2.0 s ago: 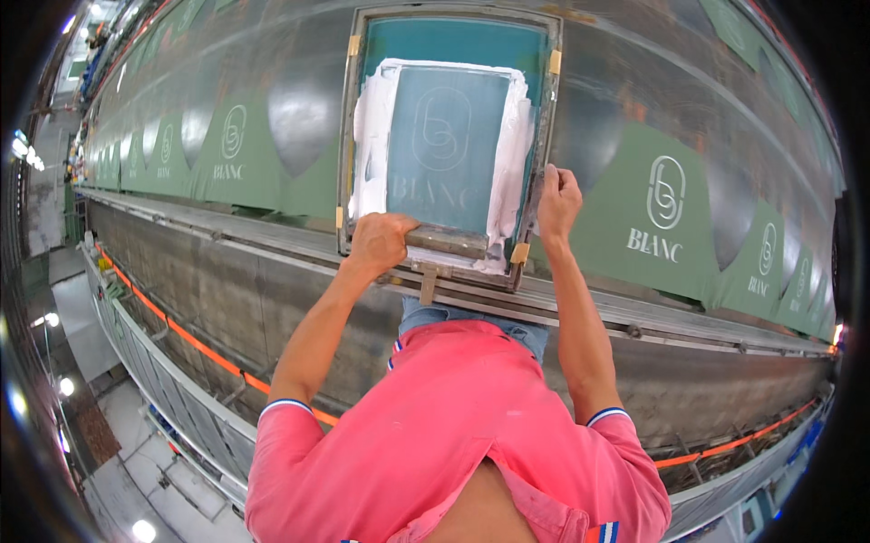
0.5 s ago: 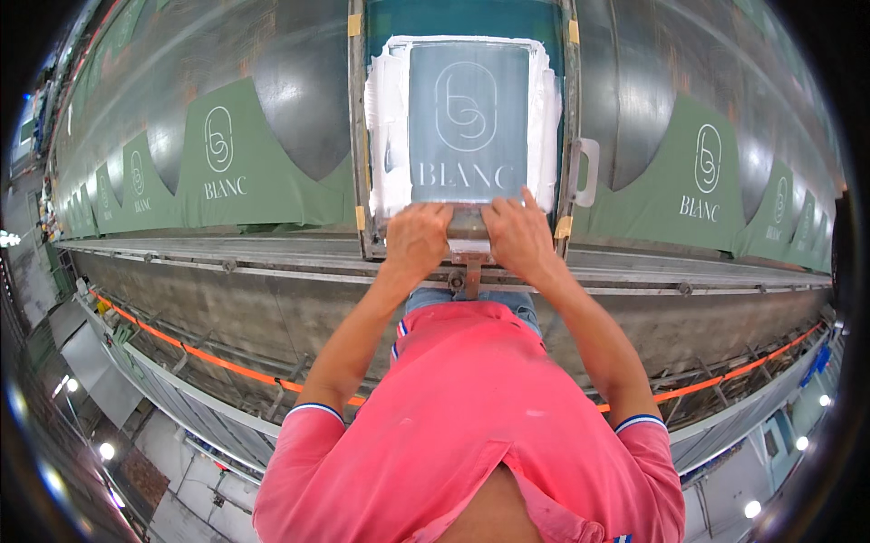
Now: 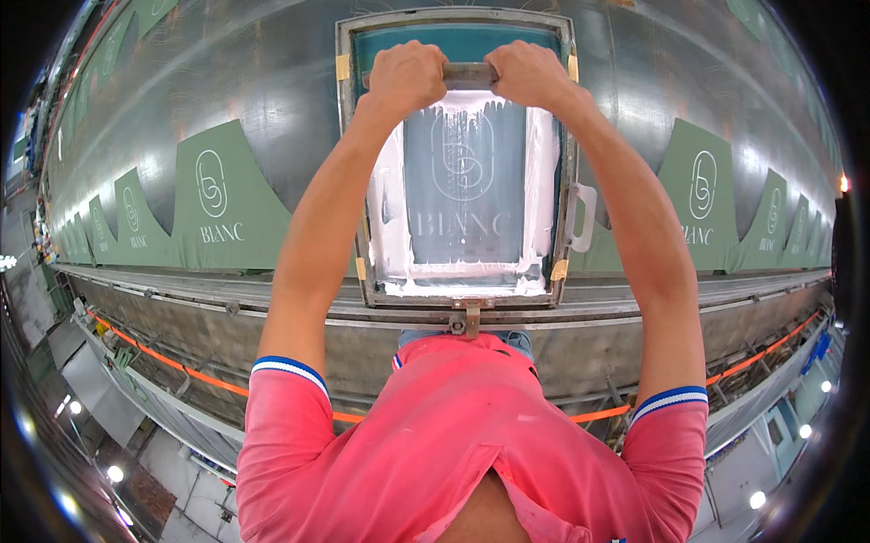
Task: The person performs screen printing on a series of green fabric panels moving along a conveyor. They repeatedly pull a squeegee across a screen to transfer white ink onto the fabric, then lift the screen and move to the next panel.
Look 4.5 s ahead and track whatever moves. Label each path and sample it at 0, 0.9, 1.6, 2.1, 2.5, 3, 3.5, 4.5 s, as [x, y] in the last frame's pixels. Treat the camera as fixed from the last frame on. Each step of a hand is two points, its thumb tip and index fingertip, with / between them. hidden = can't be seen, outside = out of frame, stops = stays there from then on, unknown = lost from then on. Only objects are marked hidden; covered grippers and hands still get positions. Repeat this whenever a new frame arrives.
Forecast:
metal-framed printing screen: [461, 160] [462, 166] [250, 179] [249, 176] [234, 181] [234, 181] [234, 181] [236, 188]
squeegee: [464, 76] [456, 264] [268, 265] [264, 262] [236, 127] [253, 248] [237, 119] [256, 265]
left hand: [428, 80]/[437, 76] [433, 267]/[445, 254] [246, 265]/[255, 254] [249, 261]/[255, 255] [218, 136]/[225, 131] [236, 250]/[243, 239] [215, 129]/[225, 122] [238, 268]/[244, 260]
right hand: [506, 81]/[501, 79] [585, 161]/[586, 159] [345, 166]/[353, 163] [342, 155]/[353, 150] [248, 128]/[251, 115] [272, 250]/[268, 244] [259, 115]/[262, 113] [339, 159]/[354, 152]

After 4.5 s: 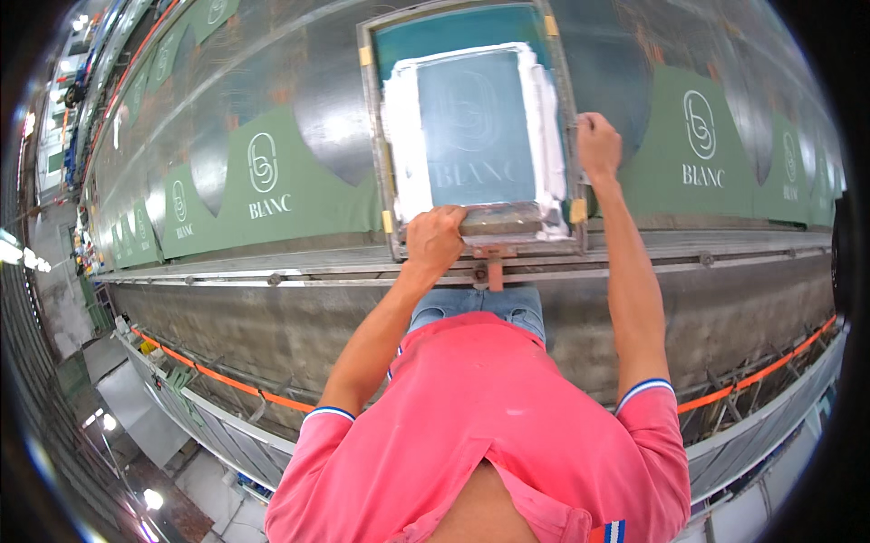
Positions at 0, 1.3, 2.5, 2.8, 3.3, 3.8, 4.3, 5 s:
metal-framed printing screen: [473, 129] [281, 160] [286, 161] [286, 161] [286, 161] [269, 162] [209, 184] [200, 190]
squeegee: [483, 221] [298, 223] [285, 143] [291, 127] [294, 234] [274, 239] [212, 244] [189, 193]
left hand: [455, 225]/[463, 216] [276, 228]/[287, 220] [267, 150]/[276, 143] [274, 137]/[284, 129] [281, 239]/[287, 227] [257, 241]/[263, 229] [204, 247]/[207, 240] [187, 197]/[193, 190]
right hand: [583, 117]/[586, 115] [332, 143]/[338, 135] [302, 139]/[304, 138] [308, 122]/[307, 120] [306, 220]/[308, 200] [321, 135]/[333, 134] [236, 176]/[245, 173] [186, 189]/[192, 182]

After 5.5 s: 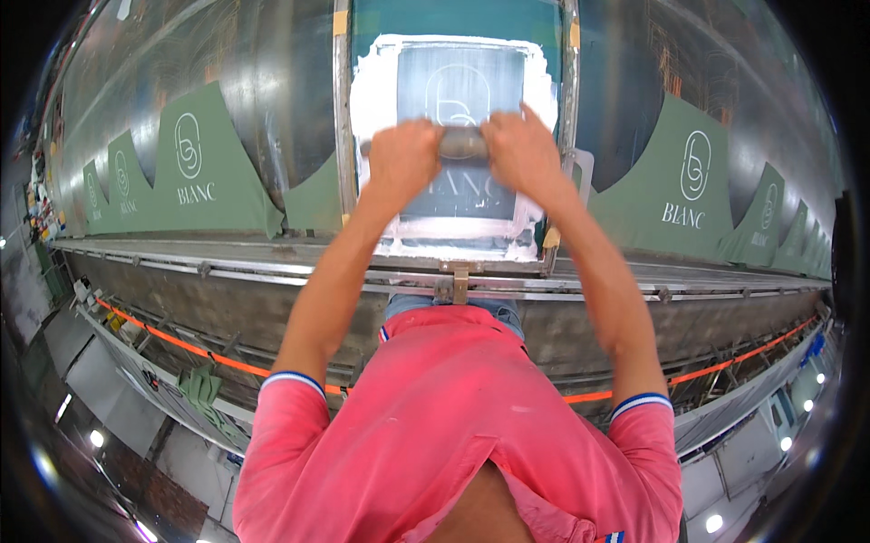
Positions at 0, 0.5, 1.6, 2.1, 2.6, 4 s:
metal-framed printing screen: [457, 119] [457, 119] [453, 122] [236, 149] [216, 142] [206, 148]
squeegee: [459, 143] [456, 118] [453, 237] [258, 243] [223, 232] [210, 198]
left hand: [430, 147]/[434, 142] [417, 123]/[427, 114] [422, 241]/[433, 226] [236, 249]/[243, 233] [210, 231]/[213, 227] [197, 204]/[202, 193]
right hand: [499, 146]/[491, 136] [496, 124]/[494, 117] [583, 131]/[588, 126] [324, 129]/[336, 120] [298, 125]/[307, 125] [224, 201]/[220, 194]

